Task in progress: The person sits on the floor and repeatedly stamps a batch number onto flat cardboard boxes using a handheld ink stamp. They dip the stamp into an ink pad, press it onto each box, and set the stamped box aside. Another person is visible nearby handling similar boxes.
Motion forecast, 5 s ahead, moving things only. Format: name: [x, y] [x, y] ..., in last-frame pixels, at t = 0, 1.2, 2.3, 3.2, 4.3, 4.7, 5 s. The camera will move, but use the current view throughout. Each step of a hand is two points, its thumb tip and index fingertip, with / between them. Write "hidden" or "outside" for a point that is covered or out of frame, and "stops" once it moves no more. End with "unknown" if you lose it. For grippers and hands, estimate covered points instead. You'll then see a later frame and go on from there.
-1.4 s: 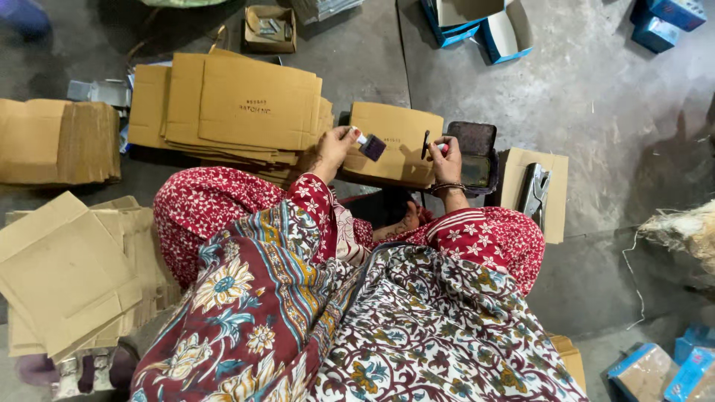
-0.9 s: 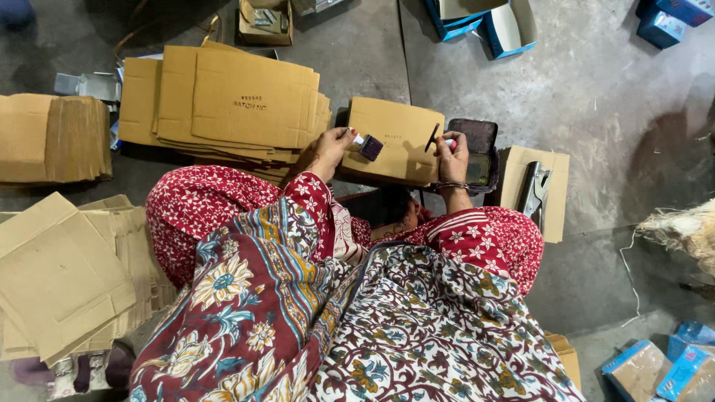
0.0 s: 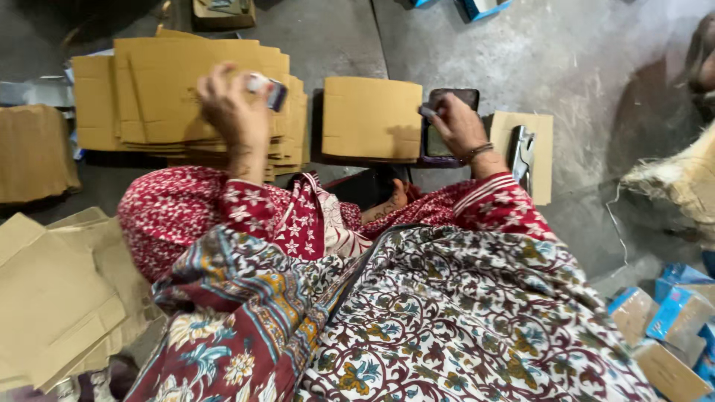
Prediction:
square stamp with white handle: [270, 93] [452, 149] [326, 91] [378, 115] [344, 134] [348, 134] [319, 118]
narrow stamp with red and white handle: [431, 114] [499, 122] [367, 128] [436, 114] [420, 114] [432, 113] [411, 89]
flat brown cardboard box: [372, 117] [372, 117] [372, 117] [372, 117] [372, 117] [376, 117] [346, 96]
left hand: [269, 90]/[251, 82] [453, 149]/[459, 142] [325, 95]/[317, 83] [379, 114]/[385, 100] [340, 113]/[335, 114] [341, 115]/[336, 117] [305, 99]/[301, 100]
right hand: [432, 115]/[438, 107] [497, 120]/[508, 115] [374, 126]/[369, 116] [430, 115]/[441, 109] [416, 104]/[422, 104] [432, 103]/[438, 102] [409, 86]/[414, 85]

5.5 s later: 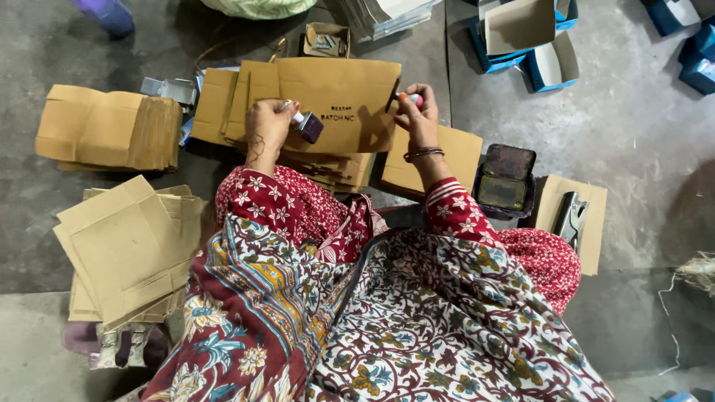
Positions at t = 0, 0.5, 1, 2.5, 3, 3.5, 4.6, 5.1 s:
square stamp with white handle: [307, 125] [404, 154] [399, 163] [378, 106] [286, 97] [417, 147] [435, 160] [406, 156]
narrow stamp with red and white handle: [402, 96] [490, 153] [489, 166] [512, 116] [455, 114] [433, 168] [489, 172] [473, 165]
flat brown cardboard box: [336, 105] [436, 153] [429, 162] [415, 114] [317, 101] stops
left hand: [299, 104]/[293, 111] [413, 134]/[399, 133] [403, 139]/[394, 147] [372, 76]/[366, 92] [279, 64]/[275, 66] [422, 143]/[412, 131] [439, 162]/[446, 152] [403, 131]/[406, 131]
right hand: [403, 94]/[409, 92] [488, 145]/[492, 144] [490, 157]/[495, 156] [520, 117]/[521, 117] [458, 108]/[461, 106] [437, 166]/[441, 160] [485, 171]/[496, 167] [471, 153]/[477, 149]

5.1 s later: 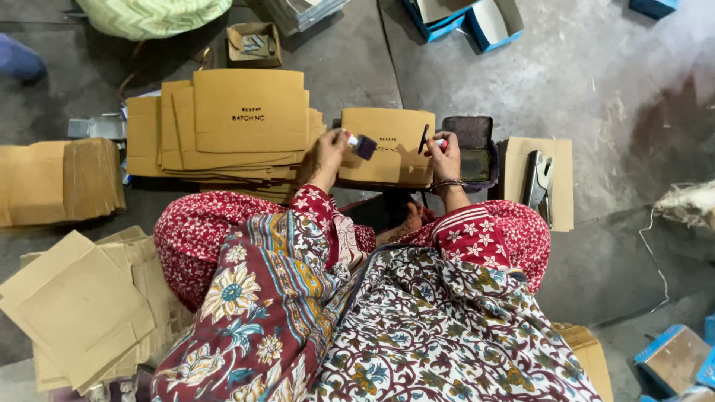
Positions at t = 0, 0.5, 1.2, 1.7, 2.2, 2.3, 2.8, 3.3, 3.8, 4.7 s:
square stamp with white handle: [362, 145] [365, 150] [284, 128] [352, 135] [394, 136] [398, 143] [370, 118] [363, 157] [372, 158] [342, 135]
narrow stamp with red and white handle: [430, 141] [443, 138] [398, 122] [383, 159] [438, 136] [450, 144] [445, 147] [426, 146] [435, 142] [389, 147]
flat brown cardboard box: [387, 145] [392, 145] [254, 117] [251, 123] [251, 123] [251, 123] [251, 123] [251, 123] [251, 123] hidden
flat brown cardboard box: hidden hidden [387, 146] [387, 146] [387, 146] [387, 146] [387, 146] [387, 146] [395, 144] [255, 116]
left hand: [353, 120]/[356, 119] [360, 130]/[355, 129] [273, 115]/[261, 108] [357, 131]/[348, 122] [399, 135]/[401, 120] [400, 140]/[408, 127] [367, 108]/[361, 96] [360, 138]/[357, 136] [365, 139]/[361, 139] [343, 129]/[331, 119]
right hand: [426, 129]/[432, 124] [441, 129]/[447, 126] [387, 116]/[397, 110] [389, 160]/[387, 146] [434, 140]/[444, 133] [445, 143]/[457, 137] [433, 133]/[440, 130] [418, 135]/[426, 132] [429, 133]/[437, 130] [392, 144]/[394, 136]

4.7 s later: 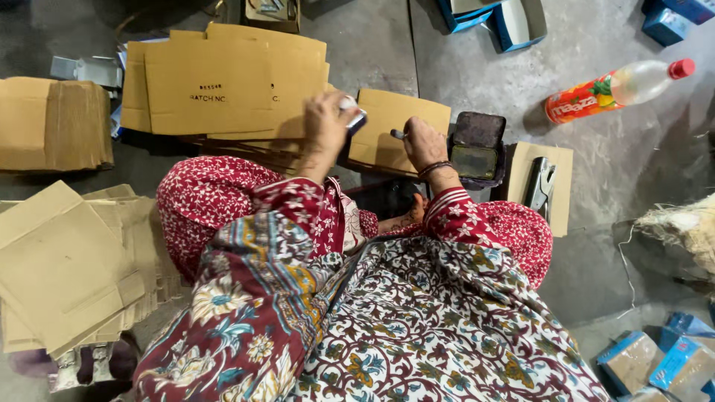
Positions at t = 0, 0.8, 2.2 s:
square stamp with white handle: [353, 115] [403, 120] [379, 140]
narrow stamp with red and white handle: [399, 134] [446, 131] [449, 135]
left hand: [355, 108]/[344, 96] [410, 118]/[413, 102] [381, 114]/[378, 115]
right hand: [402, 130]/[405, 123] [440, 127]/[454, 121] [444, 120]/[453, 119]

